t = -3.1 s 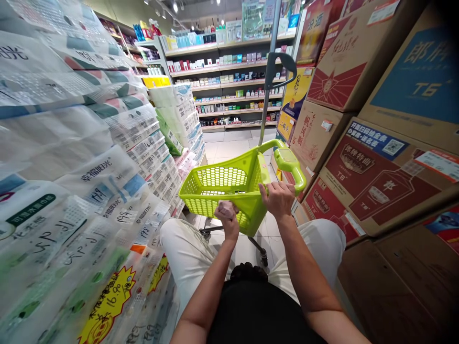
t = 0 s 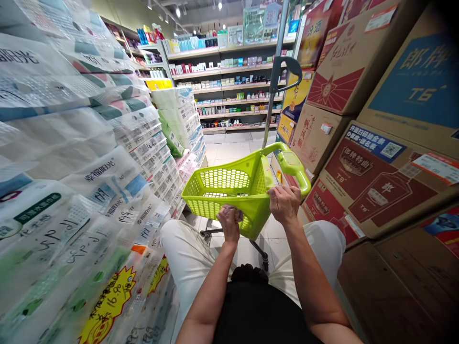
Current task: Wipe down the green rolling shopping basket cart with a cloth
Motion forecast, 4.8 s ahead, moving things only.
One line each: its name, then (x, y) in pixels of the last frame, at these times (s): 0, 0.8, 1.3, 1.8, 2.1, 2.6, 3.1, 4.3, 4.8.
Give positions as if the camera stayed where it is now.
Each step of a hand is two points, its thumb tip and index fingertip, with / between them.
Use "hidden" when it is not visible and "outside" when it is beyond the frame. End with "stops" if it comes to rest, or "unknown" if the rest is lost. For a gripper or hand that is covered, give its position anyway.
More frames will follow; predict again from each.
green shopping basket cart: (240, 189) (240, 191) (242, 191) (244, 193) (245, 192) stops
pinkish-grey cloth: (231, 213) (221, 216) (216, 218) (215, 216) (216, 217) (211, 219) (205, 222) (208, 212) (216, 205)
left hand: (236, 212)/(237, 209) (222, 219)/(224, 213) (217, 223)/(216, 213) (216, 212)/(214, 210) (215, 214)/(214, 211) unknown
right hand: (272, 189)/(269, 194) (279, 189)/(277, 195) (246, 197)/(248, 201) (251, 198)/(254, 201) (254, 198)/(257, 202) (258, 199)/(261, 204) stops

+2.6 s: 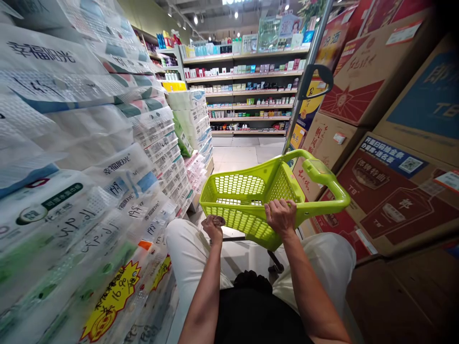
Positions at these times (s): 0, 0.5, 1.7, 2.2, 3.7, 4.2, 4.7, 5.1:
green shopping basket cart: (255, 198) (256, 199) (258, 197) (257, 196) (262, 194) stops
pinkish-grey cloth: (216, 221) (210, 223) (214, 213) (223, 208) hidden hidden (215, 217) (223, 221)
right hand: (266, 205)/(270, 210) (269, 205)/(273, 211) (268, 206)/(272, 210) (268, 205)/(272, 210) (248, 207)/(247, 206) (249, 205)/(251, 210) (243, 210)/(246, 214) (252, 211)/(255, 218)

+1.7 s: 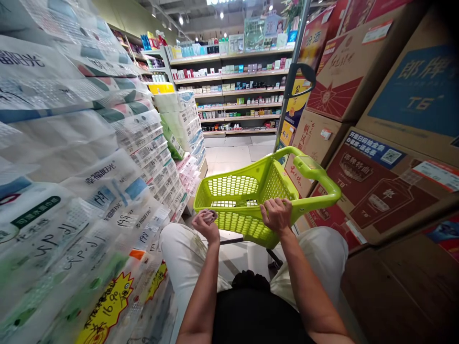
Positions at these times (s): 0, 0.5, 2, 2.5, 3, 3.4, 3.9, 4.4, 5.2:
green shopping basket cart: (250, 198) (249, 197) (254, 194) (256, 193) (256, 191) (255, 191) (255, 191) (254, 191) (258, 191)
pinkish-grey cloth: (208, 217) (216, 210) hidden hidden (210, 220) (217, 224) (221, 231) (216, 216) (212, 207)
left hand: (209, 218)/(208, 215) (218, 215)/(222, 207) unknown
right hand: (261, 206)/(265, 210) (261, 205)/(265, 210) (242, 208)/(241, 207) (242, 206)/(245, 211) (237, 211)/(240, 215) (245, 212)/(249, 218) (246, 213)/(249, 219) (244, 213)/(248, 219) (256, 212)/(260, 218)

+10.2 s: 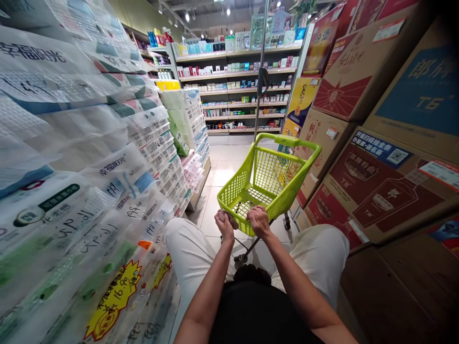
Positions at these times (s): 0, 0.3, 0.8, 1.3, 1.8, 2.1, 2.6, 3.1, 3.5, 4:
pinkish-grey cloth: hidden (230, 222) (224, 218) (229, 218) (239, 228) (234, 222) (245, 230) (228, 223) (227, 221) (236, 217)
right hand: (249, 211)/(247, 222) (250, 211)/(247, 223) (249, 215)/(250, 226) (253, 218)/(256, 229) (254, 216)/(253, 226) (253, 215)/(250, 226) (251, 209)/(250, 224) (252, 209)/(250, 224) (255, 211)/(250, 225) (259, 206)/(257, 212)

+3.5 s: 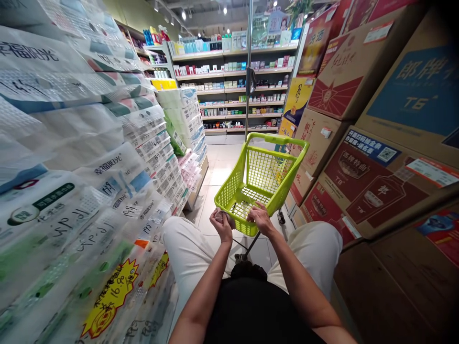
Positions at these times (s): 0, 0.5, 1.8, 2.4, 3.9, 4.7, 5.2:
pinkish-grey cloth: (224, 219) (232, 215) (217, 220) (235, 217) (229, 214) (233, 212) (233, 214)
left hand: (222, 214)/(216, 213) (232, 216)/(231, 211) (223, 220)/(221, 216) (239, 218)/(242, 214) (232, 213)/(234, 211) (233, 212)/(236, 210) (235, 214)/(237, 212)
right hand: (250, 208)/(246, 222) (255, 204)/(253, 210) (252, 201)/(244, 211) (259, 201)/(253, 213) (242, 212)/(242, 221) (253, 209)/(253, 219) (258, 207)/(257, 219)

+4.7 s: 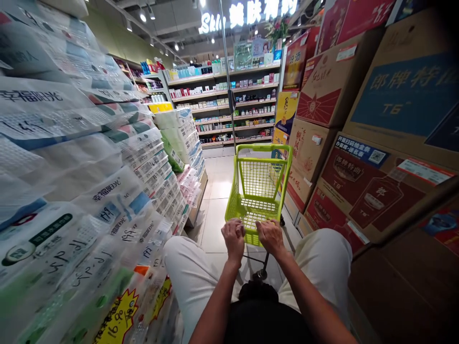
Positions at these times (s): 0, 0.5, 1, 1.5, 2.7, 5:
pinkish-grey cloth: (236, 226) (236, 228) (233, 207) (242, 231) (244, 224) (253, 241)
left hand: (236, 227)/(239, 225) (238, 229)/(240, 226) (237, 207)/(237, 204) (242, 224)/(239, 225) (244, 220)/(243, 218) (250, 231)/(247, 232)
right hand: (256, 222)/(258, 232) (262, 220)/(262, 232) (259, 224)/(261, 234) (260, 222)/(262, 234) (265, 225)/(267, 235) (272, 222)/(273, 235)

